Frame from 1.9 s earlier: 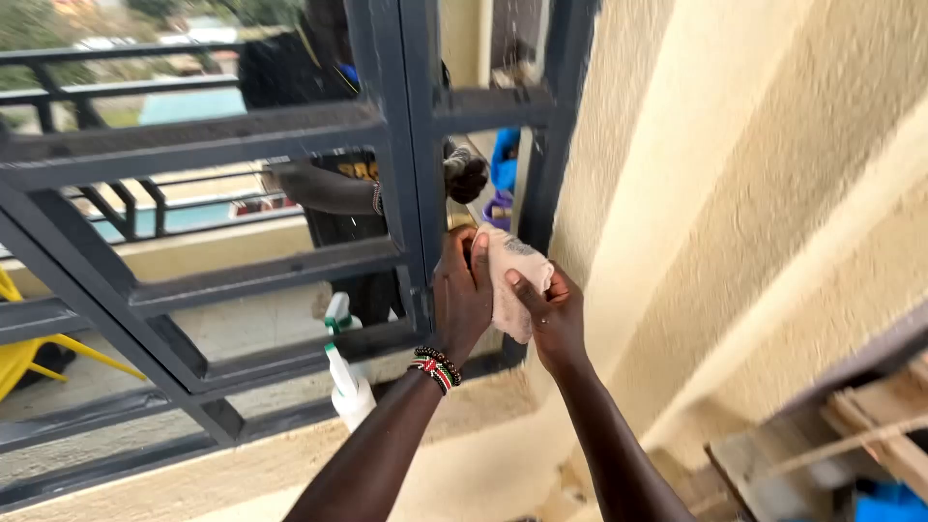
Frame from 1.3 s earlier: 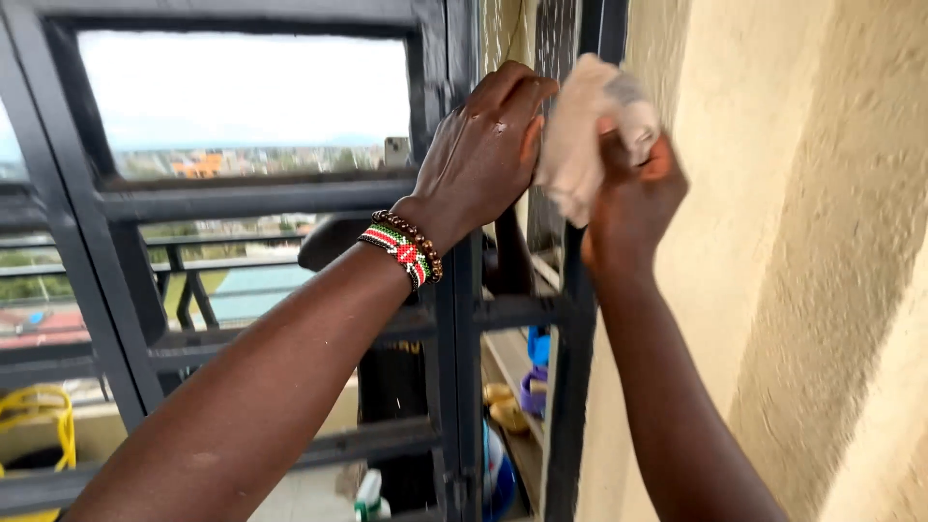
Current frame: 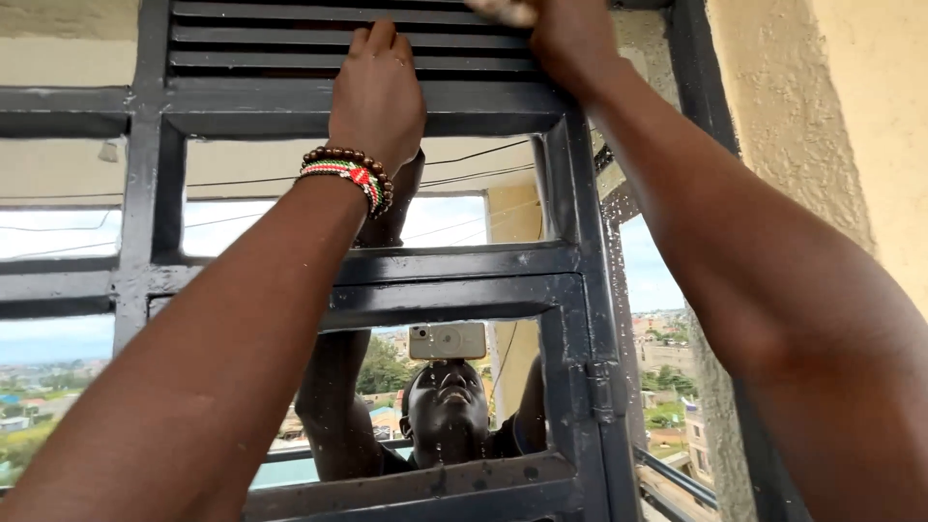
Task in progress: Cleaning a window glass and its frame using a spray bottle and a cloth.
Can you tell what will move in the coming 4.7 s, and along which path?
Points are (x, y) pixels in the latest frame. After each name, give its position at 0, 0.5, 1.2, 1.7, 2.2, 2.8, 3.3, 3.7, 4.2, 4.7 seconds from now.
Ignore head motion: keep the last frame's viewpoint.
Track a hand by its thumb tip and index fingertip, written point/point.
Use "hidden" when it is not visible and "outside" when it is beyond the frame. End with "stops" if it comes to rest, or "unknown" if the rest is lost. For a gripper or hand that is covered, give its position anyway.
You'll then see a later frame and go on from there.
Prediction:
pale pink cleaning cloth: (502, 10) outside (497, 42) (502, 78) (453, 117) (511, 11) outside outside outside outside
left hand: (399, 80)/(402, 67) (419, 65)/(400, 54) (392, 77)/(398, 67) (356, 53)/(371, 51) (347, 74)/(370, 70) (472, 55)/(473, 26) (498, 40)/outside (496, 32)/(499, 19) (500, 43)/(498, 16) (498, 28)/(498, 6)
right hand: (531, 25)/(497, 3) (524, 17)/(520, 16) (506, 38)/(488, 53) (516, 73)/(502, 82) (495, 102)/(463, 122) (541, 17)/outside outside (628, 2)/(640, 12) (636, 28)/(657, 11) outside

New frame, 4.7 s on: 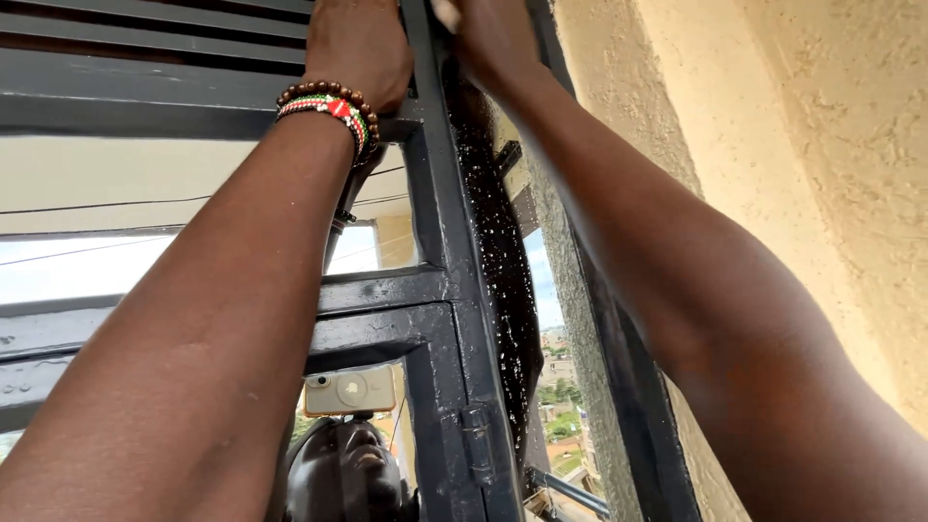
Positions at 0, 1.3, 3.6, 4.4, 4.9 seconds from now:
pale pink cleaning cloth: (447, 13) (470, 18) hidden (561, 77) (423, 8)
left hand: (388, 38)/(386, 14) (397, 32)/(395, 27) (425, 25)/(390, 36) (418, 12)/(393, 10) (398, 24)/(396, 26)
right hand: (477, 4)/(479, 8) (474, 25)/(455, 1) (503, 36)/(495, 27) (520, 80)/(521, 102) (446, 8)/(453, 9)

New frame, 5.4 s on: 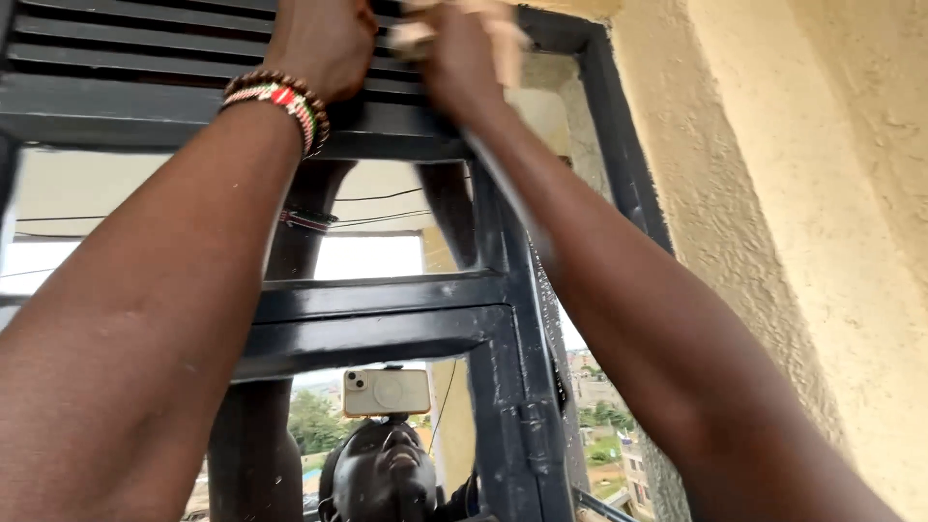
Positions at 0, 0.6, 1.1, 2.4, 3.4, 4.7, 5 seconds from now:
pale pink cleaning cloth: (461, 32) outside (492, 3) hidden (503, 70) (462, 99) (499, 91)
left hand: (355, 29)/(362, 38) (334, 20)/outside (356, 18)/(333, 20) (412, 41)/(408, 45) (415, 62)/(409, 66) (445, 93)/(433, 100) (440, 115)/(435, 108)
right hand: (428, 45)/(422, 27) outside outside/(480, 5) outside/(493, 22) (497, 103)/(474, 70) (476, 119)/(458, 89) (486, 129)/(487, 101)

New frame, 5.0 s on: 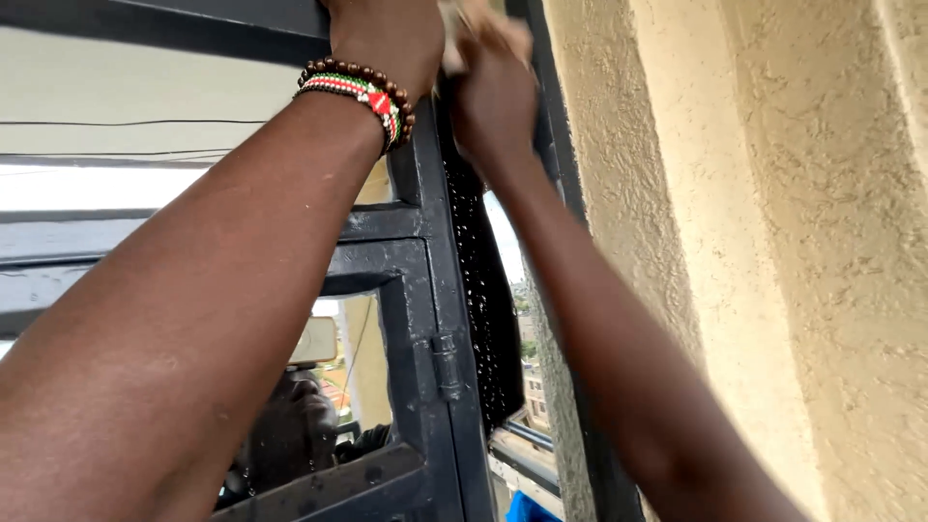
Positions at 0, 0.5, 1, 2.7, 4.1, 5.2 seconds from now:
pale pink cleaning cloth: (476, 29) (493, 14) outside (520, 84) (467, 24) (473, 55)
left hand: (408, 50)/(402, 41) (407, 20)/(400, 24) outside (400, 16)/(388, 42) (422, 30)/(412, 26) (421, 85)/(429, 61)
right hand: (458, 72)/(461, 39) (496, 51)/(478, 10) (514, 21)/(508, 11) (521, 126)/(504, 76) (463, 43)/outside (487, 66)/(460, 32)

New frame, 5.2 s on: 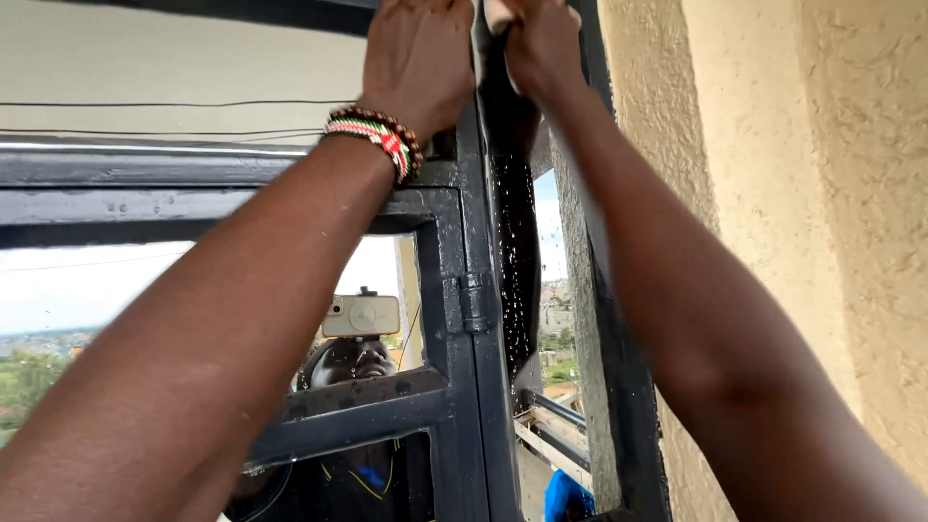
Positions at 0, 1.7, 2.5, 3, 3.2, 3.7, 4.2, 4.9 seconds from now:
pale pink cleaning cloth: (508, 13) outside (509, 64) (531, 58) (540, 55) (553, 73) (542, 115) (513, 58)
left hand: (451, 45)/(460, 19) outside (466, 59)/(459, 50) (492, 87)/(476, 74) (495, 105)/(476, 96) (483, 176)/(480, 153) (474, 168)/(480, 153) (483, 121)/(488, 109)
right hand: (522, 25)/outside outside (486, 84)/(473, 42) unknown

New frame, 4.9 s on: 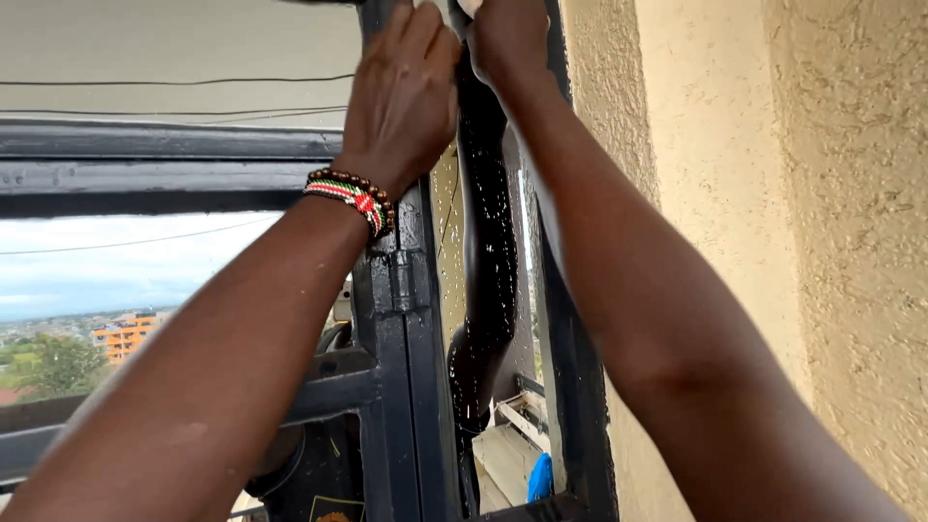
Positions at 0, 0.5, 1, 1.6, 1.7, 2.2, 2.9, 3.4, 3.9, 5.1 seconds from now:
pale pink cleaning cloth: (470, 6) (492, 19) (528, 11) (534, 38) (528, 27) (536, 12) (535, 17) (546, 21) (540, 54) hidden
left hand: (430, 70)/(435, 57) (433, 86)/(427, 63) (448, 84)/(444, 62) (451, 83)/(439, 58) (450, 85)/(436, 64) (432, 75)/(437, 49) (426, 65)/(440, 42) (438, 64)/(448, 41) (429, 62)/(439, 41) (401, 16)/outside
right hand: (469, 5)/outside (504, 47)/(511, 13) (535, 32)/(544, 28) (503, 53)/(542, 49) (512, 50)/(541, 42) (523, 47)/(533, 49) (508, 46)/(531, 51) (516, 50)/(548, 43) (521, 72)/(541, 76) outside/(481, 3)

